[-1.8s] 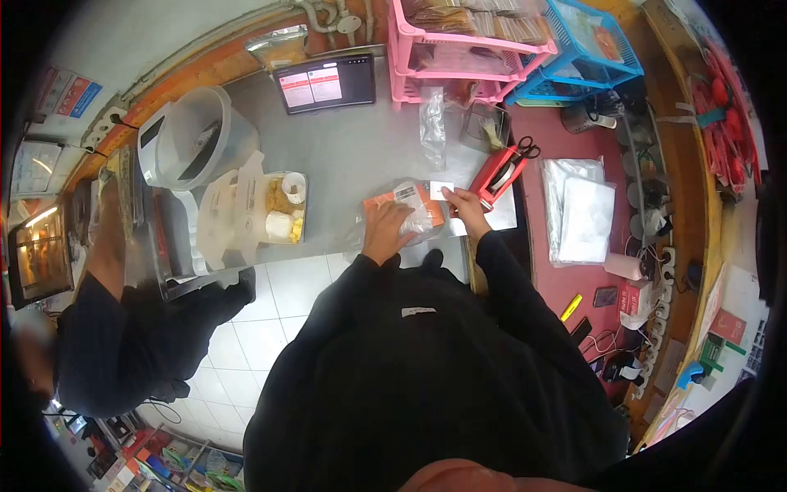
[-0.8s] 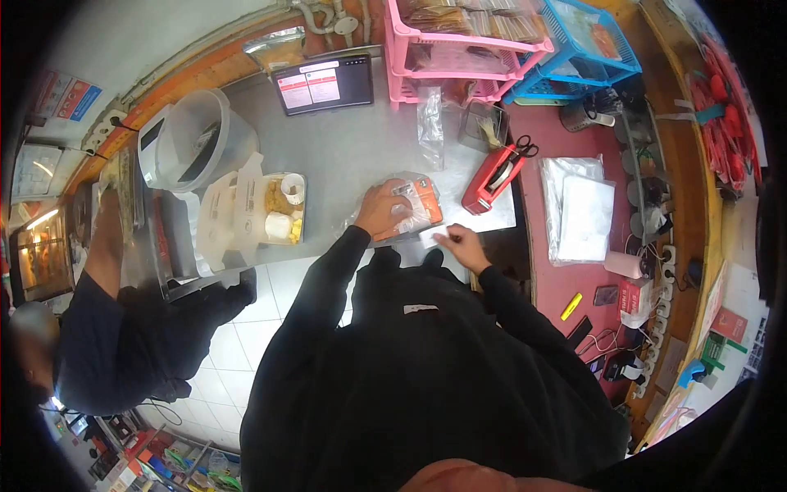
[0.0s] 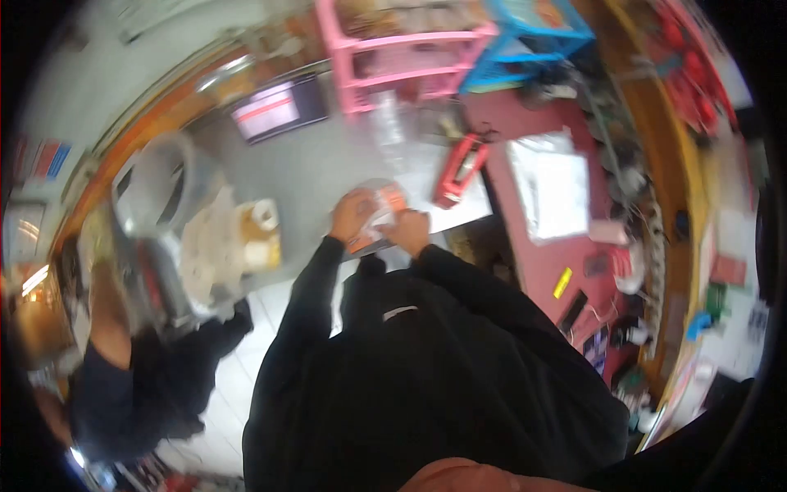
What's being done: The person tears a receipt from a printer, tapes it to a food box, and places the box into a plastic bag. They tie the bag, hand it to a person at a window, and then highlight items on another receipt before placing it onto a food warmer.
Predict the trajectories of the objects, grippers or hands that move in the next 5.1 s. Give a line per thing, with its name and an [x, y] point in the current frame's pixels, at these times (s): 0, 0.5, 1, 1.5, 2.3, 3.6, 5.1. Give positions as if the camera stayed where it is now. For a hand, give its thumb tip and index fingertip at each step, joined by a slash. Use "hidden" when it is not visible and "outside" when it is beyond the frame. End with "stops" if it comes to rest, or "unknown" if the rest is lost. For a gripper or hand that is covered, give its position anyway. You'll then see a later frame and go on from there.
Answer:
orange food box in clear plastic bag: [374, 216] [383, 216] [383, 214] [385, 217] [480, 263] [653, 420] [642, 450]
left hand: [373, 207]/[370, 201] [371, 205]/[370, 202] [374, 204]/[371, 200] [374, 207]/[371, 199] [450, 245]/[450, 246] [648, 429]/[652, 420] [662, 435]/[659, 433]
right hand: [378, 228]/[397, 226] [387, 222]/[411, 200] [394, 218]/[404, 199] [371, 271]/[370, 232] [483, 287]/[500, 262] [623, 412]/[632, 402] [628, 439]/[632, 434]

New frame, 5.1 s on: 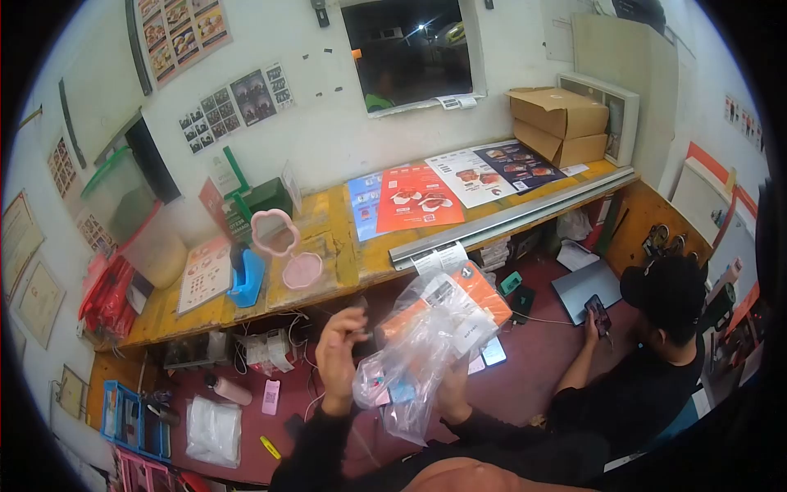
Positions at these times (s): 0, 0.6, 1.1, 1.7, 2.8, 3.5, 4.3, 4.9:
orange food box in clear plastic bag: [443, 320] [395, 344] [356, 414] [432, 438] [423, 439] stops
short printed order receipt: hidden hidden hidden hidden [437, 88] [433, 94] [249, 361] [196, 425]
left hand: [332, 334]/[356, 324] [316, 409]/[313, 401] [351, 412]/[353, 404] [426, 433]/[434, 429] [359, 422]/[358, 418] [335, 425]/[333, 422] [260, 378]/[268, 342] [203, 431]/[208, 406]
right hand: [431, 363]/[443, 334] [384, 386]/[409, 352] [393, 313]/[387, 280] [483, 137]/[461, 139] [457, 119]/[454, 129] [430, 107]/[429, 94] [289, 398]/[262, 378] [245, 446]/[228, 443]

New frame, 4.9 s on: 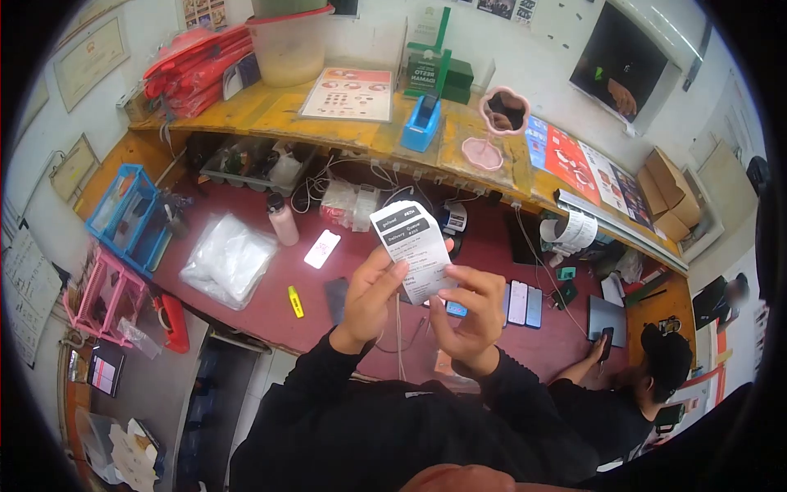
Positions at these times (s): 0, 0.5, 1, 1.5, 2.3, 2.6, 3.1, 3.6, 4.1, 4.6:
short printed order receipt: [414, 251] [295, 262] [157, 365] [154, 367] [149, 369] [197, 309] [492, 370] [487, 364] [481, 369] [483, 363]
strip of clear tape: hidden hidden hidden [167, 326] hidden hidden [485, 432] [513, 372] [485, 347] hidden
left hand: [402, 261]/[424, 231] [258, 267]/[275, 240] [163, 371]/[153, 369] [178, 345]/[167, 343] [164, 385]/[156, 379] [203, 317]/[194, 302] [487, 380]/[503, 360] [488, 378]/[496, 343] stops
right hand: [437, 298]/[445, 288] [320, 299]/[316, 288] [174, 326]/[176, 328] [162, 325]/[171, 327] [214, 350]/[217, 352] [281, 355]/[285, 358] [483, 422]/[483, 424] [519, 375]/[518, 376] [480, 357]/[491, 355] [507, 356]/[502, 361]

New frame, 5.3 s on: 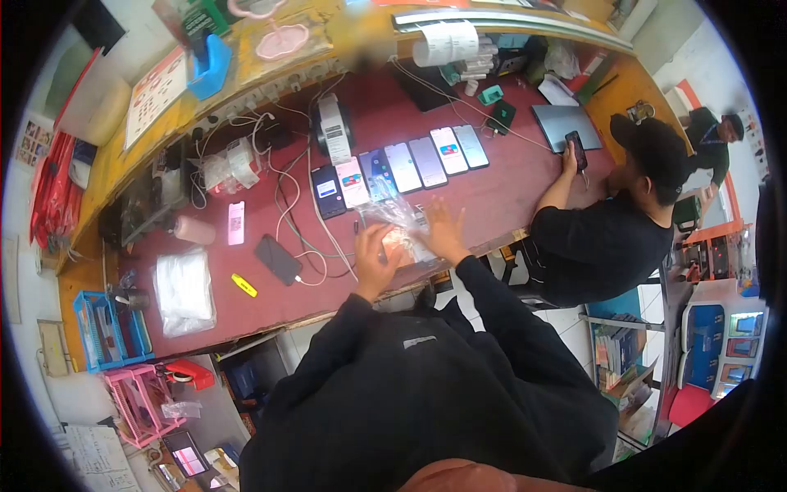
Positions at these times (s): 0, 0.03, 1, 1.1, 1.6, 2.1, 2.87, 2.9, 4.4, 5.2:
orange food box in clear plastic bag: [401, 244] [398, 244] outside outside outside outside hidden hidden hidden hidden
short printed order receipt: [421, 241] [442, 229] hidden hidden outside hidden hidden hidden hidden hidden
long printed receipt: [333, 129] [333, 129] [333, 129] [333, 129] [328, 136] [320, 96] [319, 226] [320, 228] [183, 253] [256, 177]
left hand: [401, 249]/[389, 227] [390, 252]/[379, 231] [312, 309]/[298, 307] [312, 309]/[298, 307] [296, 269]/[284, 262] [289, 293]/[277, 288] [327, 239]/[340, 229] [323, 230]/[338, 218] [75, 271]/[82, 203] [113, 136]/[143, 68]
right hand: [417, 228]/[428, 206] [411, 231]/[419, 210] outside outside [325, 137]/[334, 140] [313, 57]/[311, 51] [332, 245]/[335, 241] [328, 250]/[330, 243] [277, 324]/[278, 323] [363, 261]/[364, 263]

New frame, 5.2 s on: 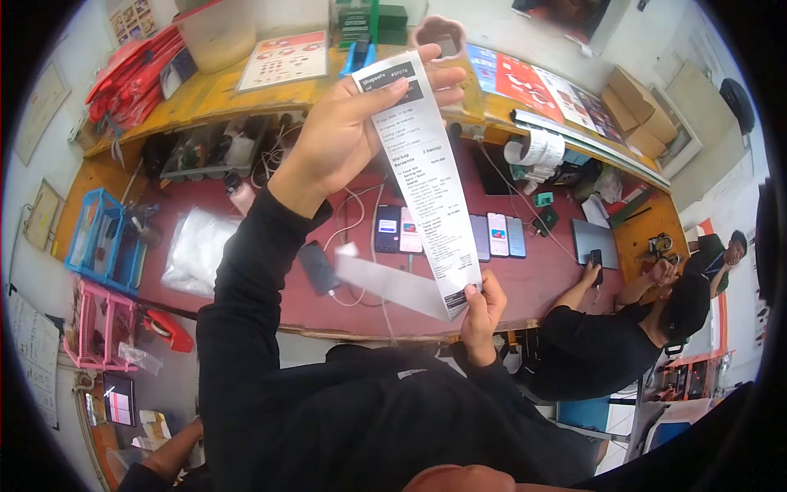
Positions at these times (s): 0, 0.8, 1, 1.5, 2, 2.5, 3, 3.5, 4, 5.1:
long printed receipt: [424, 184] [543, 160] [530, 160] [407, 182] [328, 205] [444, 174] [435, 258] [275, 382] [427, 282] [582, 208]
long curled receipt copy: [391, 285] [500, 288] [491, 291] [446, 316] [384, 329] [448, 301] [442, 307] [438, 312] [434, 316] [599, 243]
left hand: [407, 77]/[431, 51] [593, 84]/[583, 61] [581, 80]/[570, 54] [387, 57]/[397, 18] [247, 106]/[275, 57] [443, 70]/[451, 43] [379, 439]/[363, 426] unknown
right hand: [470, 284]/[465, 287] [560, 242]/[552, 249] [549, 244]/[541, 250] [468, 269]/[458, 275] [413, 284]/[404, 290] [497, 262]/[487, 264] [415, 307]/[408, 297] [294, 379]/[293, 373] [464, 285]/[467, 281] [608, 214]/[609, 213]

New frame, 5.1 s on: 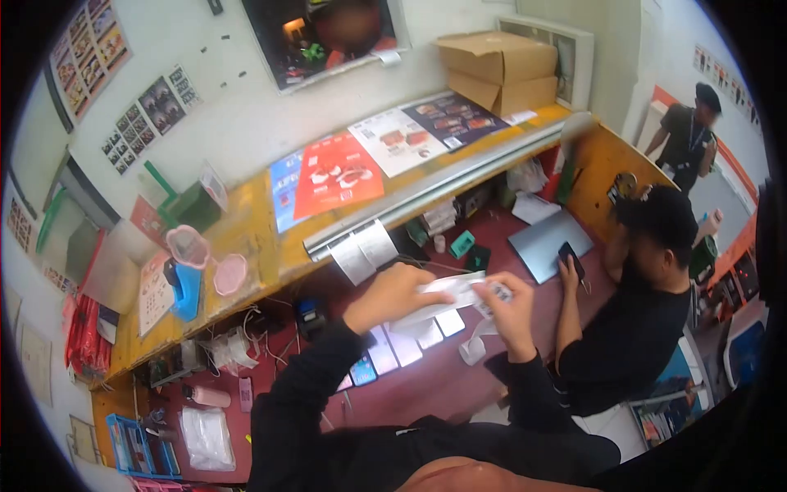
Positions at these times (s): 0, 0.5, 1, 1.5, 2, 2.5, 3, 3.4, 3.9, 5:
long printed receipt: [443, 298] [432, 238] [421, 215] [423, 215] [419, 220] stops
long curled receipt copy: [480, 338] [466, 334] [467, 327] [467, 331] [465, 337] [406, 290] [391, 327] [395, 367] [285, 410] [276, 471]
curled printed order ticket: [352, 260] [352, 260] [352, 260] [352, 260] [353, 259] [339, 251] [347, 253] [323, 268] [317, 297] [317, 297]
left hand: [445, 300]/[425, 294] [412, 209]/[410, 183] [429, 236]/[413, 213] [433, 230]/[409, 210] [348, 246]/[342, 238] [332, 264]/[331, 260] [344, 259]/[334, 244] [357, 297]/[335, 272] [242, 371]/[241, 369] [274, 465]/[272, 447]
right hand: [479, 288]/[483, 281] [472, 291]/[477, 287] [477, 294]/[479, 291] [478, 297]/[479, 298] [478, 305]/[479, 305] [392, 268]/[394, 261] [418, 287]/[405, 293] [411, 328]/[411, 306] [317, 428]/[322, 420] [276, 441]/[280, 441]

